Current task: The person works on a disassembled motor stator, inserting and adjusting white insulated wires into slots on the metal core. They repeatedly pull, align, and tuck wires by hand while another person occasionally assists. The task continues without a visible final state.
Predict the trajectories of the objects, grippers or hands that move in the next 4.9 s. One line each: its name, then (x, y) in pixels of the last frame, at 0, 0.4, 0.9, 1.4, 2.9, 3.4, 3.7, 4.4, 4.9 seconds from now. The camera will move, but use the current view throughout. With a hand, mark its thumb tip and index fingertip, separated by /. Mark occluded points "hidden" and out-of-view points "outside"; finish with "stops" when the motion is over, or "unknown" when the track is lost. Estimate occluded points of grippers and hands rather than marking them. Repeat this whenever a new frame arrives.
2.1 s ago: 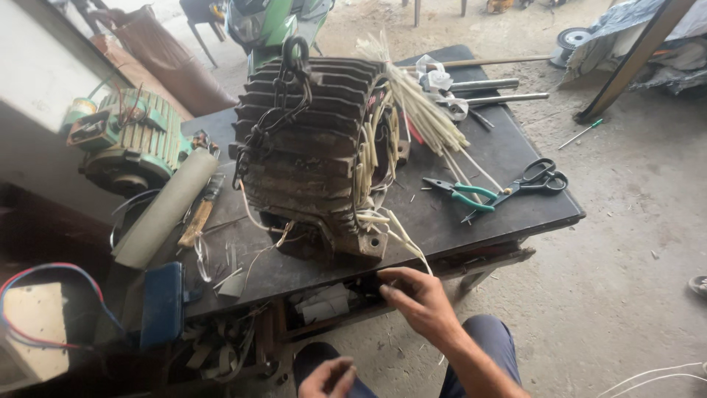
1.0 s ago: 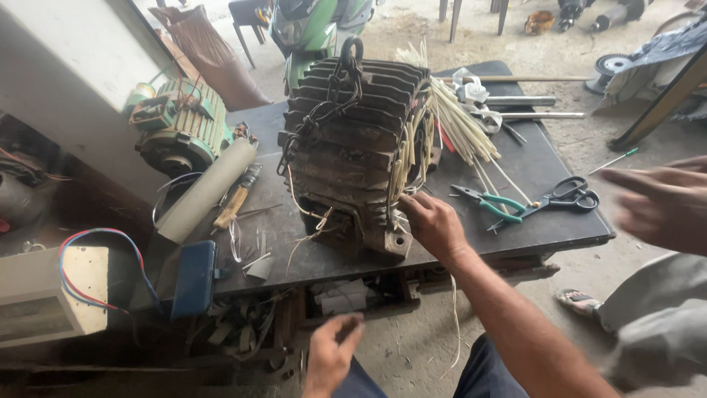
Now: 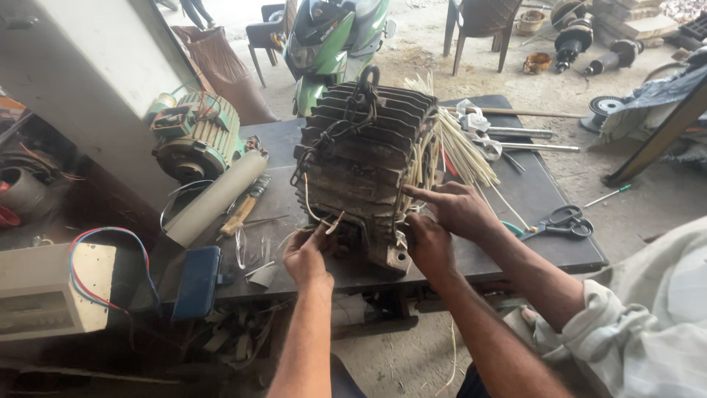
white lead wire with cream sleeve: (407, 227) (438, 260) (433, 281) (432, 280) (440, 273) (431, 276) (445, 278) (447, 268) (449, 269)
white lead wire with cream sleeve: (453, 337) (433, 260) (427, 271) (426, 270) (432, 266) (425, 268) (431, 265) stops
left hand: (321, 226)/(316, 227) (370, 295)/(370, 295) (437, 337)/(445, 337) (425, 337)/(428, 349) (354, 325)/(355, 325) (337, 320)/(340, 313) (342, 334)/(347, 324) (366, 325)/(368, 309) (378, 311)/(371, 307)
right hand: (405, 230)/(406, 221) (452, 265)/(456, 261) (433, 290)/(427, 287) (433, 292)/(427, 286) (412, 320)/(408, 312) (414, 323)/(413, 317) (431, 327)/(428, 321) (414, 311)/(411, 299) (417, 303)/(413, 295)

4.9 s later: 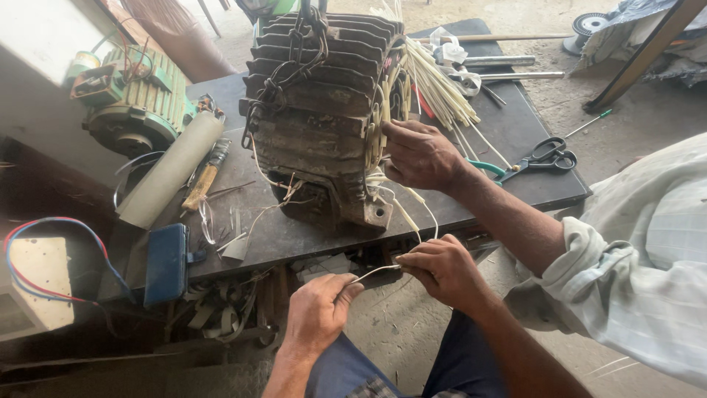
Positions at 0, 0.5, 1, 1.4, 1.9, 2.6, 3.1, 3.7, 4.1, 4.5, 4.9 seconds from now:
white lead wire with cream sleeve: (435, 230) (432, 231) (434, 229) (436, 204) (426, 205) (417, 202) (399, 209) (411, 199) (398, 202) (389, 203) (380, 189)
white lead wire with cream sleeve: (412, 224) (412, 224) (413, 221) (405, 240) stops
left hand: (360, 284)/(353, 279) (346, 259)/(337, 257) (359, 256)/(342, 257) (349, 249)/(325, 218) (352, 248)/(326, 217) (355, 248)/(322, 211) (344, 243)/(328, 201) (351, 239)/(329, 198) (342, 237)/(328, 203) (345, 243)/(327, 202) (347, 242)/(328, 203)
right hand: (403, 269)/(398, 261) (400, 268)/(394, 262) (406, 260)/(400, 255) (438, 214)/(434, 207) (425, 213)/(424, 204) (424, 214)/(420, 206) (413, 230)/(401, 216) (420, 229)/(413, 216) (399, 228)/(394, 214) (399, 218)/(390, 203) (387, 184)/(382, 178)

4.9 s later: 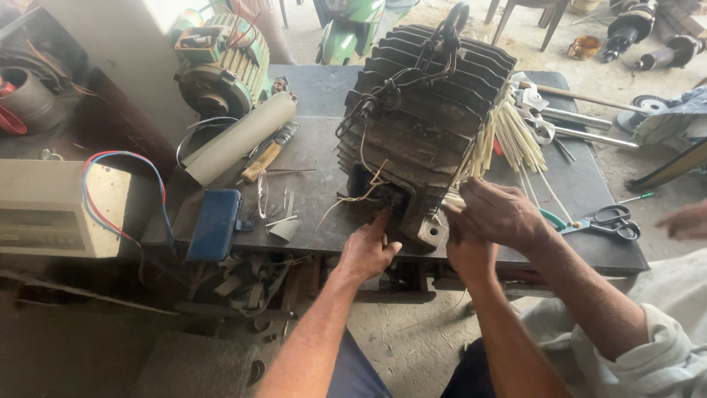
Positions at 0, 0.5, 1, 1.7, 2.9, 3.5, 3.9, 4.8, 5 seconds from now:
white lead wire with cream sleeve: (453, 206) (481, 200) (466, 206) (488, 213) (466, 221) (458, 216) (483, 212) (492, 220) (480, 212)
left hand: (398, 248)/(387, 207) (397, 251)/(393, 236) (401, 243)/(394, 223) (399, 242)/(383, 216) (404, 229)/(399, 216) (410, 245)/(402, 222) (408, 246)/(398, 220) (409, 250)/(405, 230) (406, 250)/(402, 228)
right hand: (461, 203)/(459, 196) (407, 199)/(383, 183) (374, 192)/(360, 177) (374, 215)/(375, 209) (376, 228)/(387, 223) (381, 231)/(390, 237) (379, 215)/(385, 206) (477, 191)/(468, 193) (404, 194)/(397, 183)

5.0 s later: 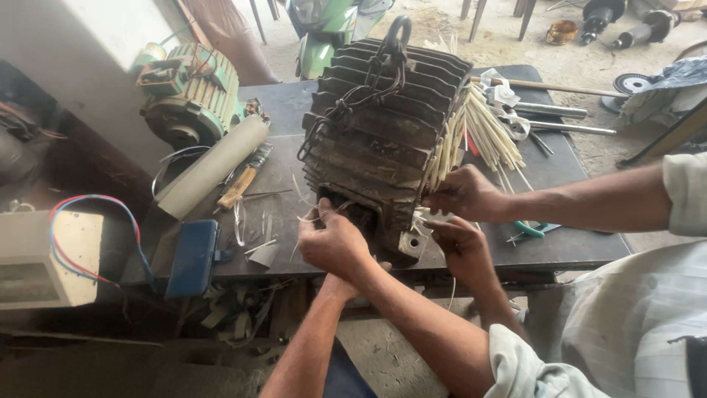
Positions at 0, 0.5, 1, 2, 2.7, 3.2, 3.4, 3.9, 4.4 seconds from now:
white lead wire with cream sleeve: (444, 220) hidden hidden (428, 209) (429, 214) (429, 212) (434, 211) stops
left hand: (381, 263)/(376, 241) (381, 266)/(365, 226) (381, 268)/(360, 224) (383, 257)/(364, 216) (378, 262)/(360, 218) stops
right hand: (366, 210)/(359, 200) (378, 213)/(311, 208) (413, 213)/(394, 194) (433, 221)/(424, 211) (437, 224)/(428, 216) (432, 228)/(424, 216) (440, 227)/(431, 218) (424, 222)/(416, 213) (422, 229)/(415, 217)

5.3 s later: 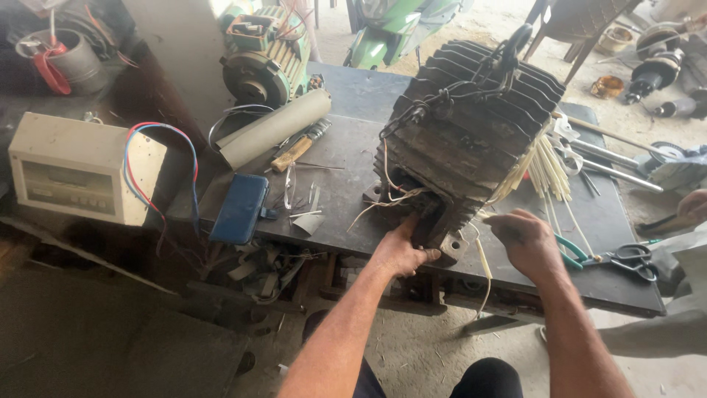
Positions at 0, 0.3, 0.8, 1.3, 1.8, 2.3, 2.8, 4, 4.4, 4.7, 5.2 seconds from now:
white lead wire with cream sleeve: (486, 216) (492, 215) (503, 223) (484, 221) (495, 232) (490, 225) (485, 221) (516, 218) (507, 220) (531, 228) (524, 228)
left hand: (439, 256)/(417, 214) (440, 258)/(419, 211) (436, 254)/(419, 209) (426, 264)/(419, 215) (393, 207)/(402, 207) (392, 204)/(411, 203) (397, 198)/(415, 193) (404, 202)/(401, 190) (400, 203)/(397, 192) (400, 202)/(400, 192) (402, 201)/(404, 192)
right hand: (493, 227)/(485, 219) (486, 231)/(481, 220) (473, 226)/(470, 216) (491, 240)/(487, 232) (485, 247)/(484, 238) (480, 243)/(476, 232) (493, 237)/(488, 227) (490, 225)/(484, 212) (491, 234)/(486, 219) (487, 230)/(482, 213) (478, 225)/(481, 219)

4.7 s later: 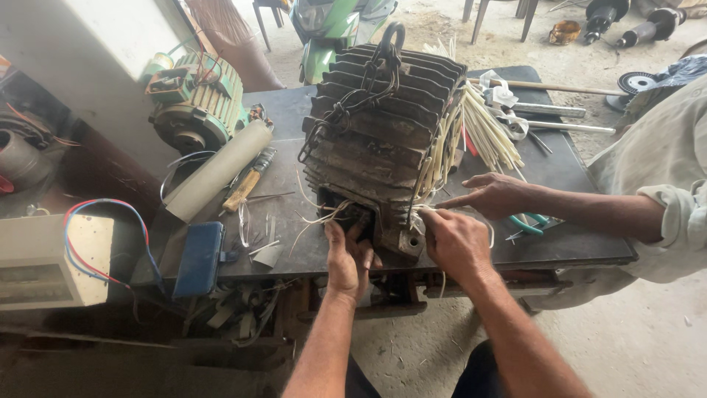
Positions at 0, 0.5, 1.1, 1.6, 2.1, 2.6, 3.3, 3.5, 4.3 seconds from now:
right hand: (428, 228)/(421, 211) (419, 225)/(422, 217) (427, 228)/(419, 211) (425, 226)/(433, 201) (425, 228)/(425, 190) (426, 227)/(427, 220) (422, 226)/(416, 216) (422, 224)/(416, 218) (416, 239)/(418, 232)

